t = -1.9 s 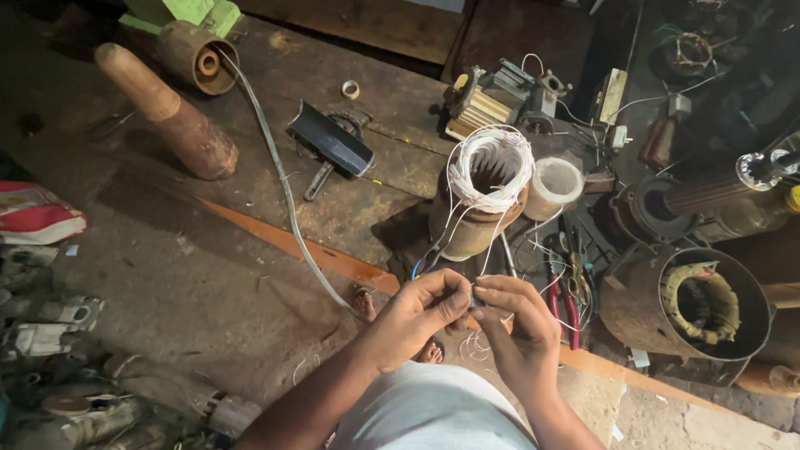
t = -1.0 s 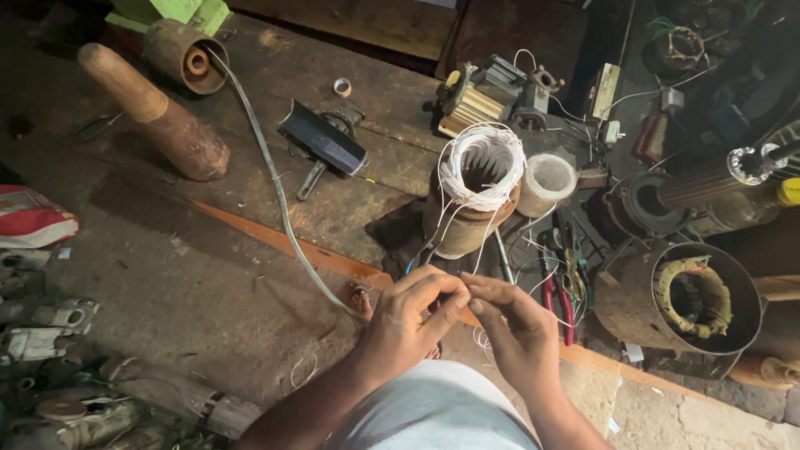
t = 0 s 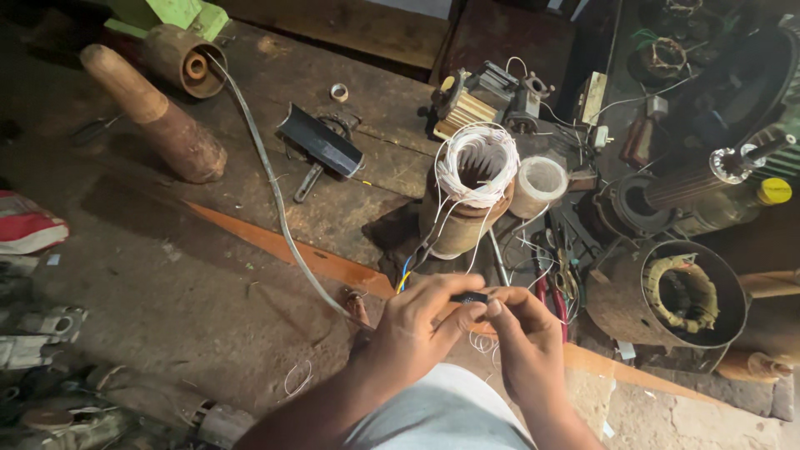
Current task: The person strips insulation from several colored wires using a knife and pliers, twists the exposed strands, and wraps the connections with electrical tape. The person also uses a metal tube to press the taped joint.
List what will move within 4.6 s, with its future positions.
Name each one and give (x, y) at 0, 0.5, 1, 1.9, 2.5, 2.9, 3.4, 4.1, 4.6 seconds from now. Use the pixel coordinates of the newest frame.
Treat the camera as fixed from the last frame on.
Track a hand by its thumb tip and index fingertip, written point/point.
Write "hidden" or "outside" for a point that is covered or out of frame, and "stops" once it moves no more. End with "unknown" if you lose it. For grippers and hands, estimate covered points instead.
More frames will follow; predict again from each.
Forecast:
black rubber tape strip: (471, 297) (466, 305) (459, 333) (611, 242) (550, 280) (488, 347) (481, 342) (439, 332) (449, 269)
grey cable with red, yellow and blue wires: (312, 281) (312, 281) (312, 281) (318, 287) (322, 283) (316, 288) (307, 301) (307, 306) (321, 300)
left hand: (487, 312)/(475, 285) (449, 289)/(456, 292) (443, 324)/(439, 304) (430, 284)/(433, 265) (437, 307)/(447, 305) (435, 309)/(436, 292) (433, 313)/(435, 290) (432, 327)/(438, 312) (458, 334)/(456, 318)
right hand: (495, 306)/(488, 301) (500, 323)/(496, 321) (467, 338)/(463, 326) (626, 245)/(612, 229) (574, 271)/(569, 262) (472, 312)/(467, 312) (459, 310)/(458, 304) (456, 318)/(454, 330) (483, 281)/(477, 269)

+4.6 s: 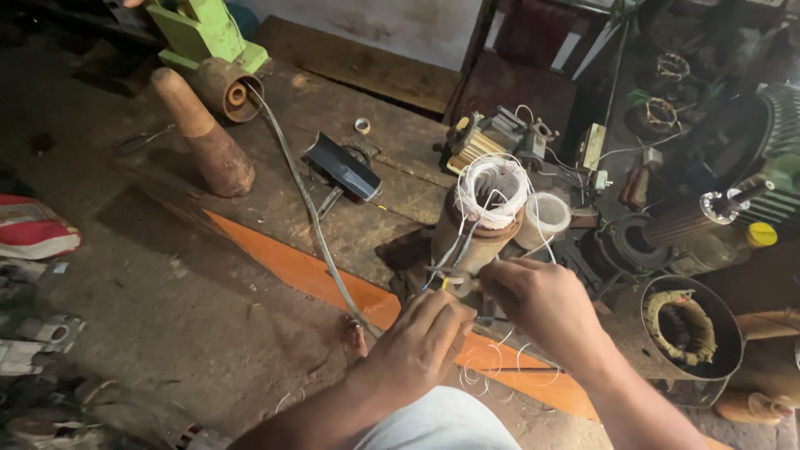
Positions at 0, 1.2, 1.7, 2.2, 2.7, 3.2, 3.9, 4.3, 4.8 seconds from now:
black rubber tape strip: (460, 275) (463, 259) (475, 353) (480, 299) (470, 380) (460, 296) (501, 378) (473, 299) (481, 336)
left hand: (469, 333)/(468, 317) (465, 335)/(470, 309) (460, 333)/(467, 318) (447, 340)/(467, 312) (457, 345)/(465, 331) (451, 345)/(461, 315) (446, 347)/(459, 326) (464, 337)/(462, 318) (461, 336)/(465, 316)
right hand: (491, 287)/(486, 277) (481, 286)/(490, 285) (484, 328)/(480, 340) (489, 299)/(481, 280) (483, 338)/(478, 339) (479, 295)/(472, 278) (484, 326)/(481, 316) (488, 297)/(484, 272) (493, 313)/(487, 308)

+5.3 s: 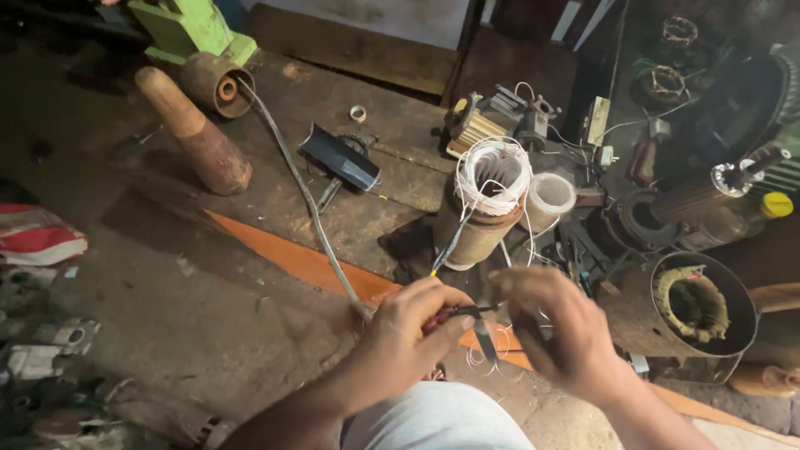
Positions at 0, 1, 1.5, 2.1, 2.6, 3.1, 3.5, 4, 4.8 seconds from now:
black rubber tape strip: (485, 340) (457, 226) (440, 281) (465, 238) (440, 280) (446, 252) (437, 278) (424, 277) (435, 309)
grey cable with red, yellow and blue wires: (345, 284) (328, 264) (317, 230) stops
left hand: (465, 326)/(464, 309) (436, 273)/(448, 248) (431, 293)/(440, 282) (430, 275)/(441, 258) (430, 292)/(441, 284) (427, 291)/(428, 275) (432, 292)/(438, 277) (424, 281)/(437, 276) (431, 300)/(442, 285)
right hand: (505, 309)/(501, 285) (466, 241)/(462, 223) (468, 277)/(453, 250) (477, 243)/(470, 222) (464, 284)/(452, 263) (466, 256)/(458, 236) (461, 273)/(454, 249) (441, 297)/(436, 294) (459, 294)/(449, 268)

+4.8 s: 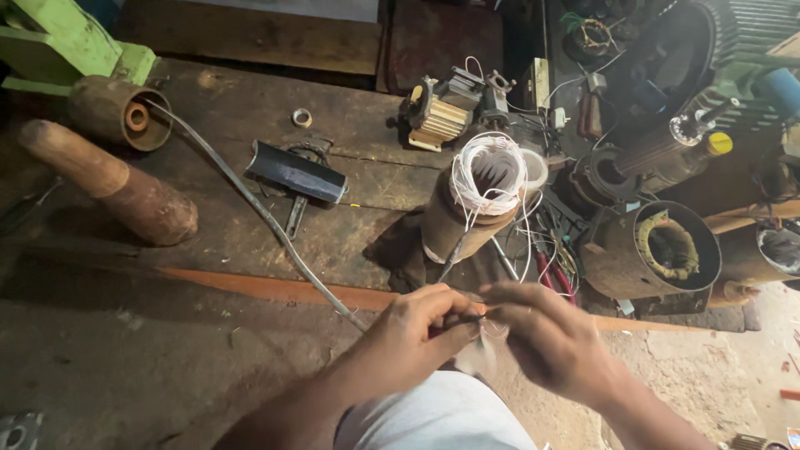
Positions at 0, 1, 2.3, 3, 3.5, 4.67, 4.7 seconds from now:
black rubber tape strip: (478, 344) (461, 325) (484, 295) (471, 322) (459, 270) (479, 297) (484, 296)
right hand: (498, 322)/(487, 302) (494, 344)/(482, 327) (500, 292)/(478, 274) (491, 338)/(492, 339) (484, 286)/(482, 274) (497, 323)/(494, 294) (495, 323)/(493, 299)

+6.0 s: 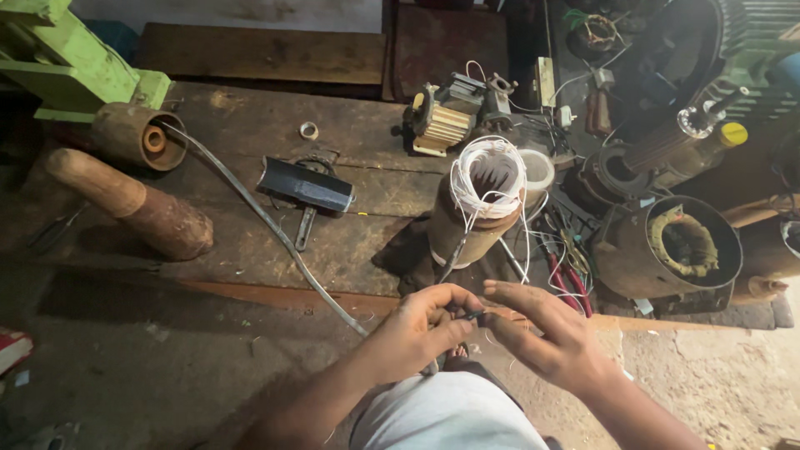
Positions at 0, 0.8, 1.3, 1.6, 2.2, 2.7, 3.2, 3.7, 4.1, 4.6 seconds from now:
black rubber tape strip: (478, 318) (478, 290) (476, 312) (483, 298) (489, 307) (500, 292) (498, 313) (500, 317) hidden hidden
grey cable with red, yellow and blue wires: (325, 295) (327, 302) (328, 301) (330, 302) (338, 298) (360, 315) (367, 335) (374, 352) (377, 347) (388, 331)
left hand: (474, 326)/(482, 314) (468, 319)/(467, 296) (471, 321)/(481, 313) (475, 318)/(473, 304) (480, 317)/(486, 308) (491, 325)/(494, 297) (490, 322)/(487, 311) (493, 320)/(491, 312) (492, 323)/(497, 305) (514, 314)/(506, 313)
right hand: (492, 331)/(490, 315) (488, 289)/(480, 274) (495, 333)/(487, 311) (501, 289)/(494, 280) (508, 328)/(504, 311) (509, 279)/(498, 264) (520, 326)/(512, 310) (514, 317)/(510, 321) (500, 293)/(493, 272) (514, 315)/(511, 297)

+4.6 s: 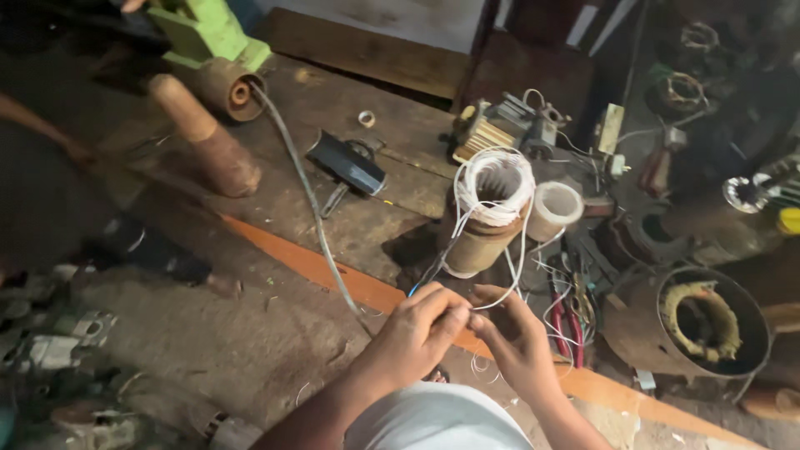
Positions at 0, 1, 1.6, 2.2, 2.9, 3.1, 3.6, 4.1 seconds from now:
grey cable with red, yellow and blue wires: (342, 289) (343, 275) (329, 280) (318, 259) (299, 233) (298, 230) (292, 232) (288, 236)
roll of black electrical tape: hidden hidden (554, 263) (549, 261) (428, 294) (424, 295) (451, 305) (426, 308)
left hand: (463, 312)/(458, 311) (445, 309)/(445, 302) (421, 331)/(422, 324) (406, 279)/(410, 278) (401, 281)/(403, 268) (399, 281)/(396, 272) (385, 274)/(395, 272) (398, 286)/(402, 277)
right hand: (474, 322)/(477, 304) (550, 280)/(548, 277) (570, 273)/(556, 262) (568, 278)/(545, 258) (411, 316)/(432, 303) (408, 318)/(426, 306) (445, 325)/(447, 331) (416, 329)/(432, 323)

